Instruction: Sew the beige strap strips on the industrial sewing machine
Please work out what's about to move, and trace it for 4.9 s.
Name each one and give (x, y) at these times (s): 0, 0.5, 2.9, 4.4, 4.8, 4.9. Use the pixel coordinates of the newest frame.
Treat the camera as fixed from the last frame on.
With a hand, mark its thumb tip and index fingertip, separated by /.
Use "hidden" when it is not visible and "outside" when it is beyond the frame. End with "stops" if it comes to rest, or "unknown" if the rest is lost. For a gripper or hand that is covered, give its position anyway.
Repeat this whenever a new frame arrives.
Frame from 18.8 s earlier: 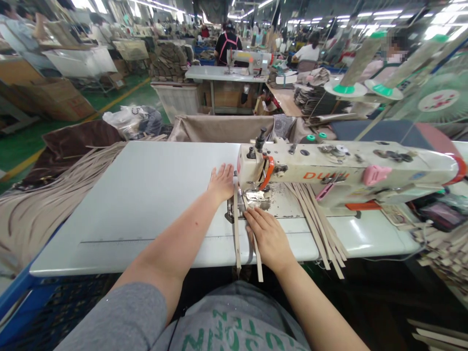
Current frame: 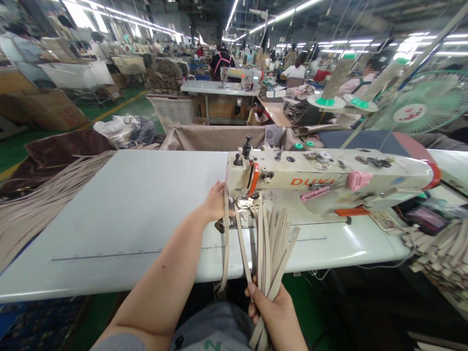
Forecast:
bundle of beige strap strips: (272, 263) (270, 272) (269, 266) (269, 274) stops
single beige strap strip: (243, 246) (239, 229) hidden hidden hidden hidden
single beige strap strip: hidden hidden (242, 249) (239, 231) (238, 220) (238, 216)
left hand: (230, 212)/(233, 191) (231, 215)/(234, 191) (231, 194)/(234, 190) (230, 216)/(234, 190) stops
right hand: (250, 277)/(254, 284) (256, 292)/(252, 289) (247, 283)/(252, 288) (253, 294)/(252, 288) (252, 291)/(260, 304) (251, 291)/(258, 302)

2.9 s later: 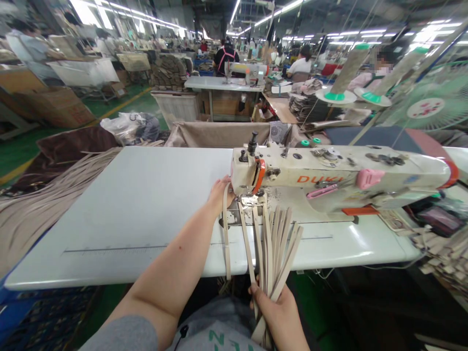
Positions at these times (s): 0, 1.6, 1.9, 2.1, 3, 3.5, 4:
bundle of beige strap strips: (273, 263) (273, 271) (273, 273) (273, 273) (275, 271) (277, 272) (273, 265)
single beige strap strip: (246, 246) (243, 228) (242, 217) (242, 213) hidden hidden hidden
single beige strap strip: hidden hidden hidden hidden (254, 256) (253, 255) (247, 248)
left hand: (235, 191)/(238, 188) (234, 213)/(238, 188) (237, 215)/(238, 188) (237, 214)/(239, 189) (233, 200)/(233, 184) (221, 185)/(228, 180) (236, 190)/(239, 185)
right hand: (251, 279)/(255, 285) (257, 290)/(255, 284) (256, 288)/(263, 300) (255, 287)/(262, 298) (255, 286)/(260, 300) (255, 287)/(262, 298) (249, 281)/(255, 286)

